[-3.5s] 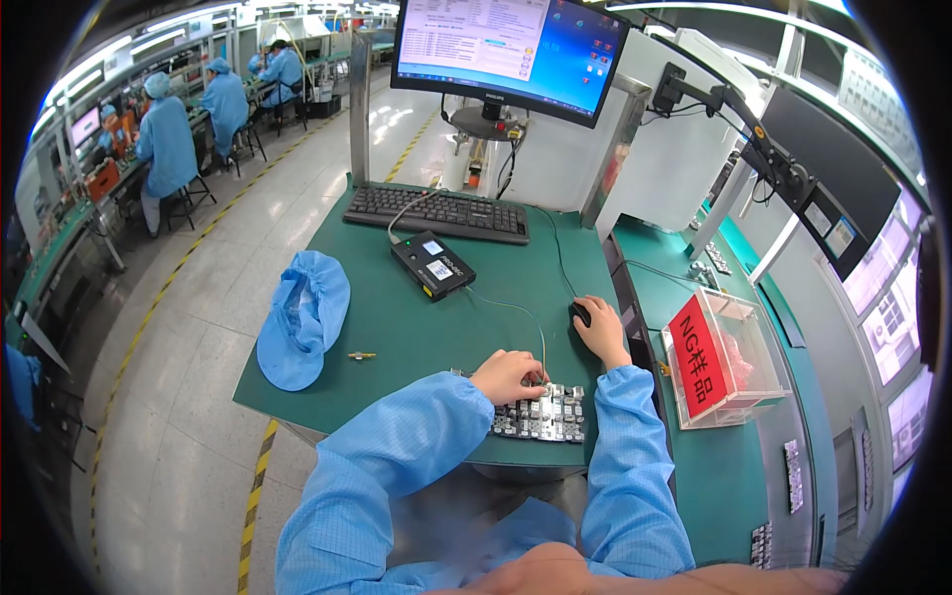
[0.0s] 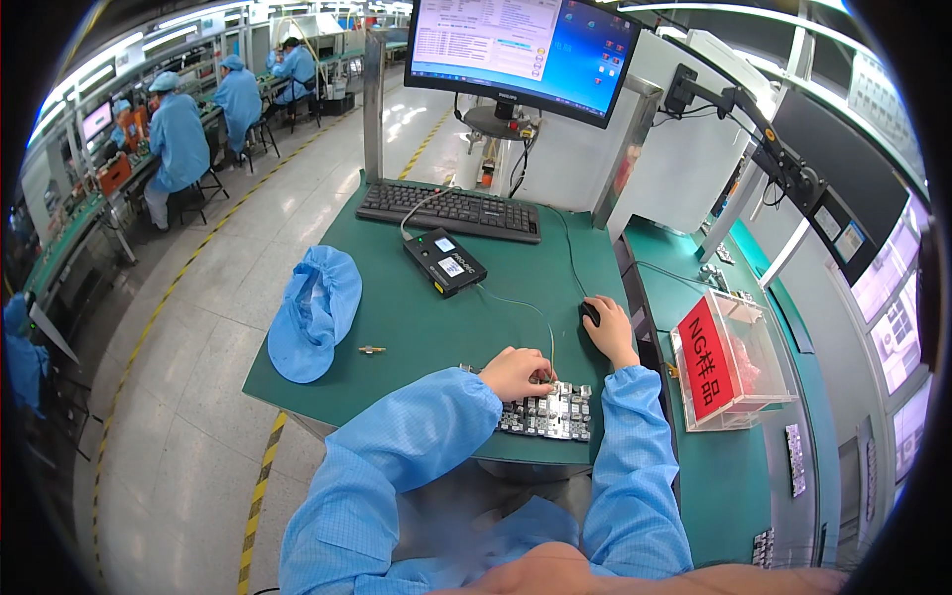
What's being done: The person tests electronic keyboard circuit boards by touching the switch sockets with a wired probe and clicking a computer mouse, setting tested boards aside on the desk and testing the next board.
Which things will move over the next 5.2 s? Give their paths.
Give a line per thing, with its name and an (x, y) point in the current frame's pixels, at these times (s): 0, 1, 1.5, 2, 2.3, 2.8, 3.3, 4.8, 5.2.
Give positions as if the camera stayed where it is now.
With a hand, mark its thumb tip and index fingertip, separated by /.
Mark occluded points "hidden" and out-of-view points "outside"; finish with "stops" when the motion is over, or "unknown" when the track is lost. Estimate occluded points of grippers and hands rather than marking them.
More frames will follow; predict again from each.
thin wired test probe: (552, 379) (553, 380) (553, 380) (553, 379) (552, 380) (551, 380) (549, 383) (569, 384) (573, 383)
left hand: (550, 389)/(549, 380) (550, 389)/(549, 380) (551, 391)/(547, 382) (550, 390)/(549, 378) (551, 389)/(546, 378) (551, 389)/(541, 381) (549, 392)/(539, 386) (571, 394)/(562, 389) (572, 394)/(563, 387)

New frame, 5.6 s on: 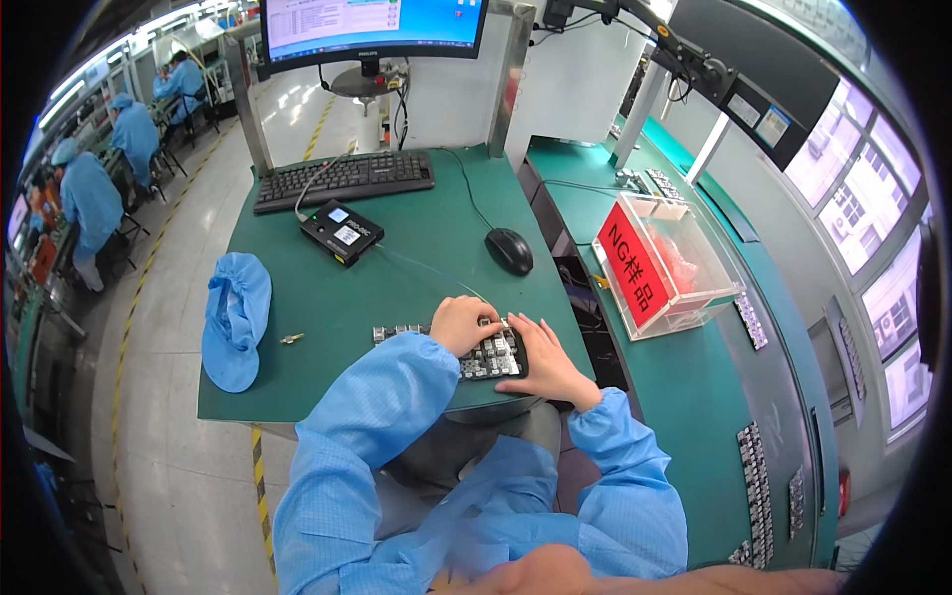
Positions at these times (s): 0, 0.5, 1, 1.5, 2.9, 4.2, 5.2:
black circuit board with metal sockets: (464, 357) (432, 298) (417, 289) stops
black circuit board with metal sockets: (753, 467) (753, 467) (753, 467) (753, 467) (728, 425) (540, 348) (523, 339)
thin wired test probe: (498, 317) (461, 267) (454, 252) (454, 253) (444, 253) (455, 254) (459, 254)
left hand: (500, 327)/(490, 323) (460, 277)/(453, 271) (454, 261)/(447, 257) (456, 262)/(446, 263) (442, 255)/(434, 253) (457, 260)/(447, 260) (457, 260)/(449, 260)
right hand: (502, 381)/(513, 315) (456, 320)/(469, 260) (452, 306)/(458, 244) (496, 259)/(500, 236) (712, 443)/(747, 426) (583, 353)/(537, 334) (557, 342)/(544, 331)

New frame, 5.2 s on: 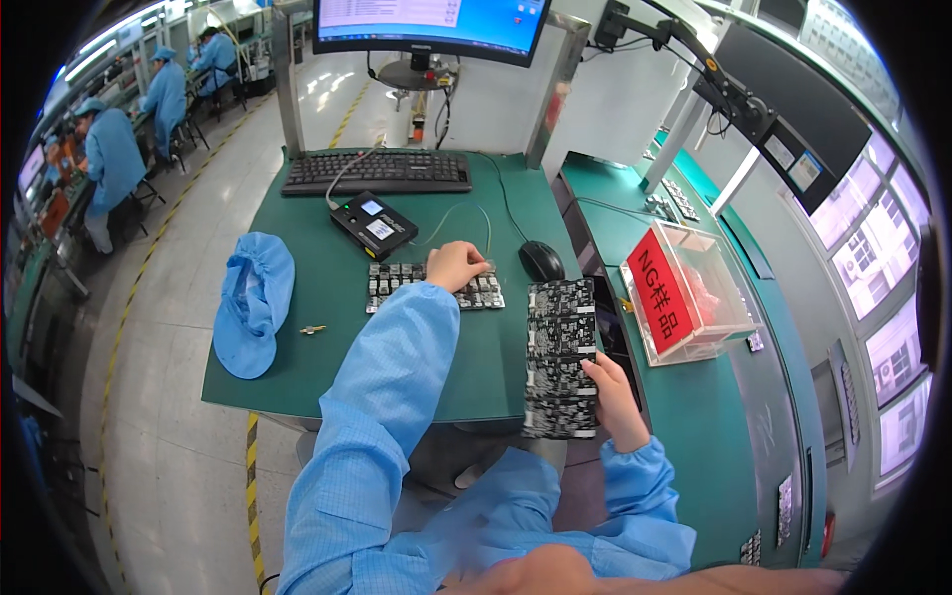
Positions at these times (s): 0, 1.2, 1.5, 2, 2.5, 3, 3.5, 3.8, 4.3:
black circuit board with metal sockets: (561, 358) (559, 404) (571, 357) (563, 364) (566, 363) (572, 357) (565, 360) (562, 361) (536, 361)
right hand: (582, 363)/(570, 350) (601, 386)/(582, 365) (610, 340)/(574, 321) (602, 381)/(533, 322) (605, 362)/(557, 325) (599, 357)/(588, 344) (559, 378)/(577, 344) (582, 385)/(571, 356) (543, 386)/(536, 369)

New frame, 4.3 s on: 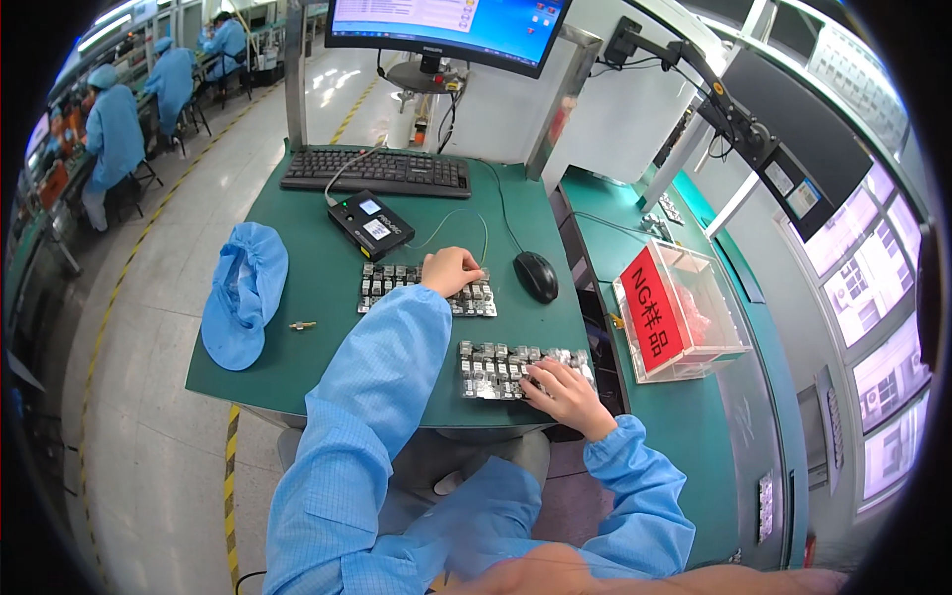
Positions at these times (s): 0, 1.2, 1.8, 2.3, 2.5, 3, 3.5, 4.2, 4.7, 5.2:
black circuit board with metal sockets: (525, 372) (494, 354) stops
right hand: (531, 397)/(525, 380) (525, 254)/(534, 227) (521, 273)/(526, 255) (521, 274)/(525, 254) (524, 273)/(528, 254) (523, 273)/(527, 254) (523, 272)/(530, 249) (524, 272)/(525, 256) stops

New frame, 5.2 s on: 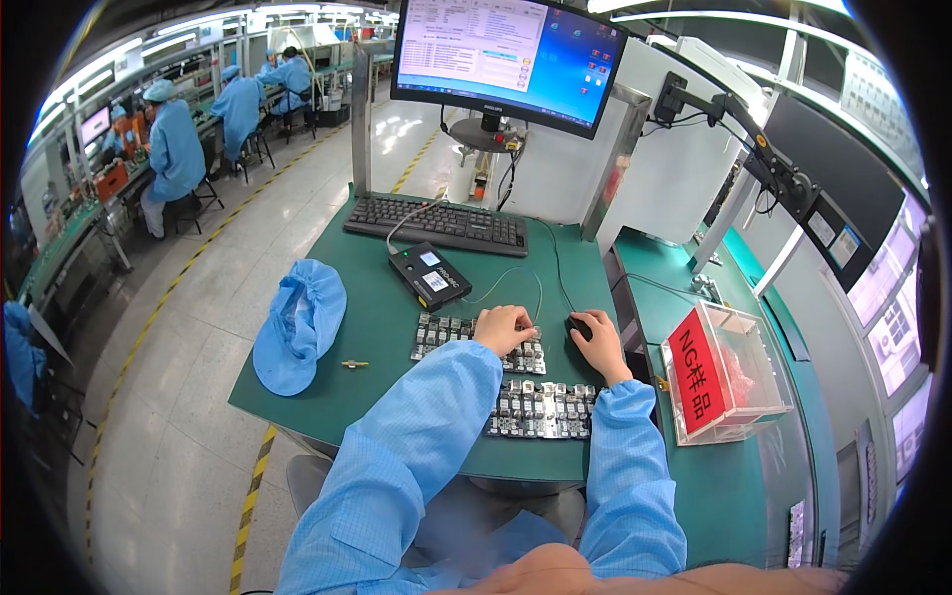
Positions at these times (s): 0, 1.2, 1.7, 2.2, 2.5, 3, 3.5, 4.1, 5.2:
black circuit board with metal sockets: (478, 342) (478, 342) (478, 342) (478, 342) (478, 342) (478, 342) (478, 342) (599, 368) (809, 424)
thin wired test probe: (535, 324) (536, 324) (535, 325) (534, 324) (535, 326) (534, 326) (522, 306) (497, 278) (456, 314)
left hand: (533, 333)/(524, 329) (533, 333)/(524, 330) (533, 333)/(523, 330) (533, 333)/(523, 329) (532, 333)/(524, 329) (533, 333)/(526, 331) (525, 309)/(517, 309) (497, 283)/(493, 284) (455, 314)/(451, 316)

